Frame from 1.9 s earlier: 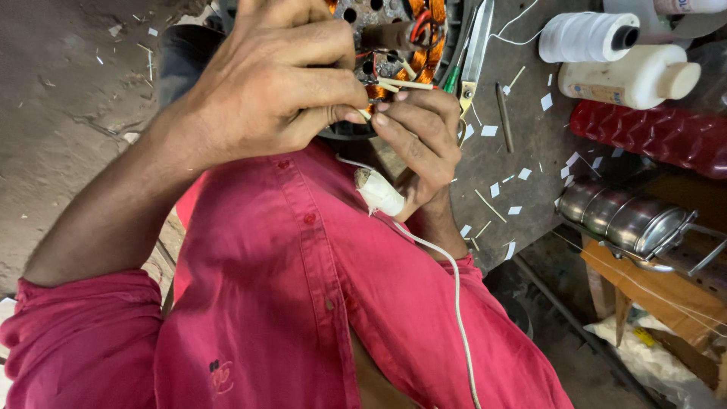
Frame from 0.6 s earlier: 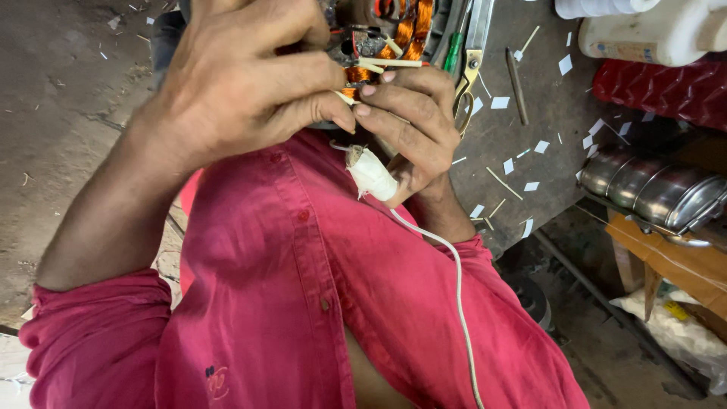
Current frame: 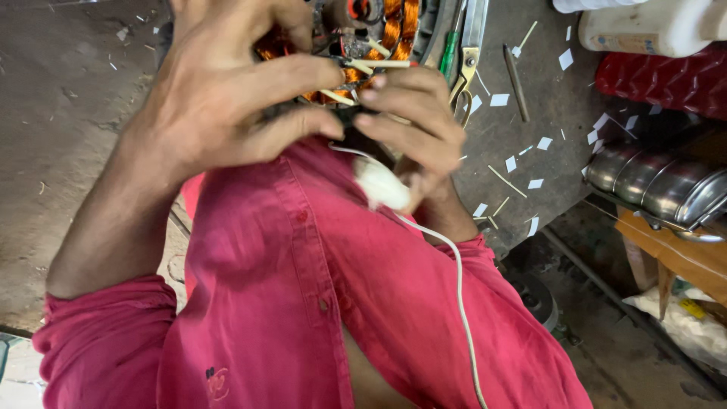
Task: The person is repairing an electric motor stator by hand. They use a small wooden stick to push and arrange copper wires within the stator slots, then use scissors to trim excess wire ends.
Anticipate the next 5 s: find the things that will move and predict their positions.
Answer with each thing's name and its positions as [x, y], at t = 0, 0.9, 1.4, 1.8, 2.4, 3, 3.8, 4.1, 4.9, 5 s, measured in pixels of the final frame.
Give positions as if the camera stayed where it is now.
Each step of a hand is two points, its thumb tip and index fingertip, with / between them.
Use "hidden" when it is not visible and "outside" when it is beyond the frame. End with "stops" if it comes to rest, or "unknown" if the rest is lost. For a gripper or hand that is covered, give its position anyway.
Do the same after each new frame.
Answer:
copper-wound motor stator: [335, 17] [333, 29] [331, 22] [330, 20] [331, 22] [336, 21] [339, 33] [341, 31] [346, 27] [344, 24]
left hand: [331, 137]/[319, 84] [335, 108]/[358, 96] [341, 89]/[342, 80] [341, 87]/[339, 76] [324, 103]/[340, 95] [315, 100]/[338, 98] [325, 97]/[346, 106] [322, 100]/[349, 108] [329, 108]/[344, 111] [327, 107]/[342, 107]
right hand: [380, 172]/[362, 120] [409, 192]/[405, 138] [351, 177]/[368, 135] [339, 170]/[363, 128] [383, 142]/[398, 93] [364, 121]/[387, 107] [360, 150]/[373, 127] [360, 151]/[372, 119] [375, 154]/[375, 112] [377, 156]/[373, 111]

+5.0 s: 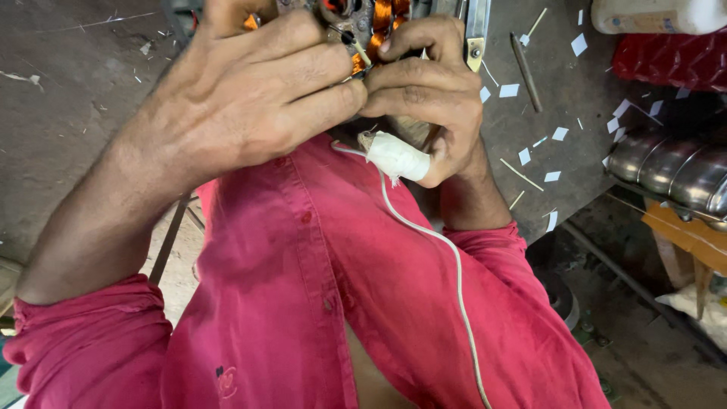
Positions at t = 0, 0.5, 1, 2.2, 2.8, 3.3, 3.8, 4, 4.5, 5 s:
copper-wound motor stator: [324, 15] [322, 14] [329, 15] [311, 37] [324, 73] [332, 77] [323, 76] [320, 77] [310, 48] [309, 41]
red and black lead wires: [334, 5] [334, 5] [334, 5] [334, 5] hidden hidden hidden hidden [333, 59] [366, 112]
left hand: [312, 101]/[326, 100] [312, 96]/[322, 90] [339, 102]/[348, 92] [320, 133]/[243, 5] [351, 75]/[346, 61] [357, 70]/[343, 66] [350, 67]/[336, 67] [342, 69]/[315, 64] [364, 51]/[310, 33] [321, 80]/[312, 58]
right hand: [369, 151]/[363, 104] [369, 150]/[368, 110] [367, 157]/[370, 117] [363, 151]/[360, 76] [439, 154]/[388, 96] [402, 143]/[383, 88] [388, 146]/[375, 90] [376, 143]/[369, 90] [338, 130]/[358, 54] [337, 128]/[344, 71]

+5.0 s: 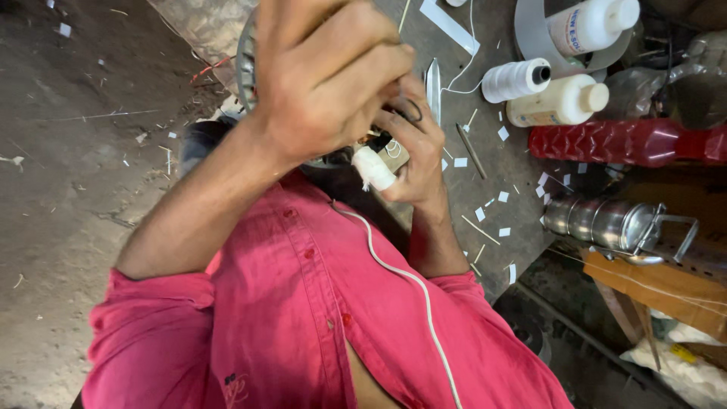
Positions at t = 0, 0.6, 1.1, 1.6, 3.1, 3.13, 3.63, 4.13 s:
copper-wound motor stator: [346, 91] [341, 94] [340, 95] [346, 90] [350, 94] [349, 95] [334, 86] [324, 89]
red and black lead wires: [407, 108] [371, 50] [377, 67] [345, 76] [414, 99] [406, 80] [379, 51] [368, 45]
left hand: [384, 86]/[390, 64] [388, 36]/[391, 59] [415, 55]/[394, 62] [377, 32]/[359, 10] [423, 60]/[383, 51] [420, 55]/[380, 45] [382, 62]/[359, 50] [377, 67]/[338, 53]
right hand: [360, 153]/[369, 111] [349, 168]/[361, 113] [345, 187]/[352, 115] [351, 178]/[369, 113] [348, 166]/[363, 112] [347, 166]/[360, 112] [326, 153]/[352, 95] [311, 173]/[325, 133]

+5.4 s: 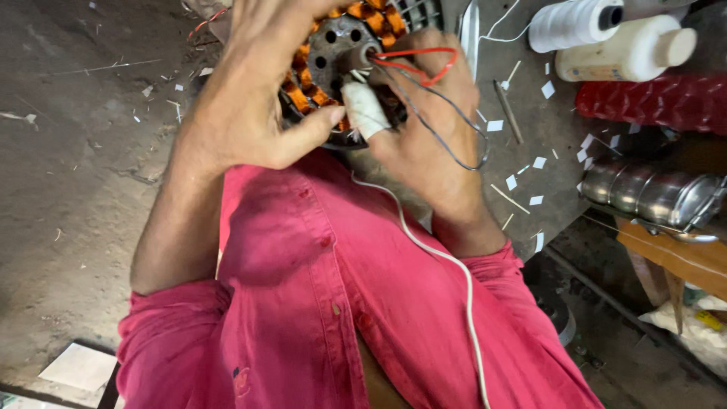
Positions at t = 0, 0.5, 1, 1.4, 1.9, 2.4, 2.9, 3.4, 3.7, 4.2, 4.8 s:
copper-wound motor stator: [344, 59] [358, 55] [368, 14] [362, 45] [374, 33] [377, 47] [395, 58] [404, 80] [400, 90] [414, 92] [410, 85]
red and black lead wires: [426, 77] [426, 77] [426, 77] [426, 77] [383, 64] [380, 73] [381, 81] [424, 101] [495, 155] [524, 148] [455, 131]
left hand: [333, 117]/outside [360, 75]/[378, 27] [361, 121]/[340, 53] [331, 92]/[323, 71] [349, 72]/[345, 55] [343, 83]/[334, 73] [346, 94]/[347, 79] [386, 110]/[375, 58] [440, 82]/[428, 76] [409, 91]/[423, 76] [320, 148]/[285, 106]
right hand: [357, 101]/[373, 67] [405, 106]/[418, 45] [406, 92]/[422, 26] [404, 117]/[413, 76] [383, 114]/[407, 61] [382, 129]/[407, 72] [384, 140]/[410, 81] [382, 144]/[408, 87] [380, 153]/[409, 101] [381, 154]/[409, 100] [377, 163]/[400, 106]

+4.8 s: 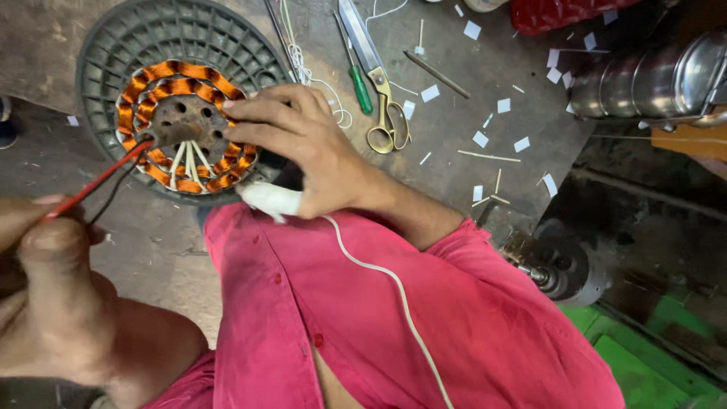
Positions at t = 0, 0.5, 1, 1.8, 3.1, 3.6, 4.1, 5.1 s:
copper-wound motor stator: [186, 126] [160, 141] [163, 165] [166, 184] [178, 158] stops
large brass-handled scissors: [378, 80] [371, 81] [390, 76] [313, 153] [315, 158] [332, 162] [281, 134] [285, 199]
red and black lead wires: [97, 191] [77, 201] [96, 108] [126, 108] [200, 135] [218, 147] [232, 165] [172, 192]
left hand: [119, 222]/[57, 205] [179, 206]/[91, 144] [129, 112]/[162, 100] [152, 162]/[197, 91] [216, 191]/[239, 161] [213, 185]/[243, 151] [242, 195]/[245, 171] [173, 235]/[161, 229]
right hand: [257, 190]/[238, 134] [375, 149]/[379, 114] [416, 104]/[400, 104] [332, 219]/[330, 205] [319, 223]/[325, 199] [350, 224]/[346, 203] [291, 212]/[290, 185] [295, 252]/[307, 223]

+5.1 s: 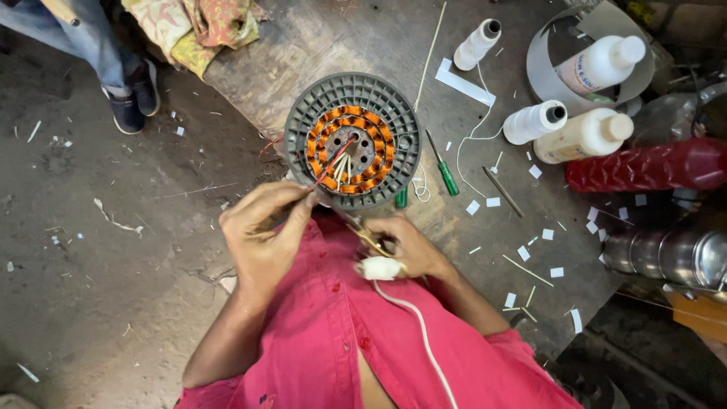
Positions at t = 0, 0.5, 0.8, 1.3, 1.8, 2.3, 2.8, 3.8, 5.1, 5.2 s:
large brass-handled scissors: [358, 229] [321, 208] [306, 208] [311, 210] [437, 161] [177, 192] [105, 295] [511, 143] [471, 149] [469, 149]
red and black lead wires: [329, 168] [318, 167] [298, 171] [288, 164] hidden hidden hidden [261, 144] stops
left hand: [308, 198]/[306, 189] [290, 206]/[287, 196] [273, 206]/[267, 193] [273, 202]/[267, 195] [226, 196]/[222, 190] outside unknown
right hand: [357, 268]/[373, 251] [321, 260]/[349, 232] [317, 255]/[342, 236] [327, 251]/[348, 240] [414, 202]/[430, 200] [223, 205]/[235, 205] [141, 300]/[158, 285] [483, 203]/[494, 204] [466, 185]/[476, 175] [468, 186]/[476, 175]

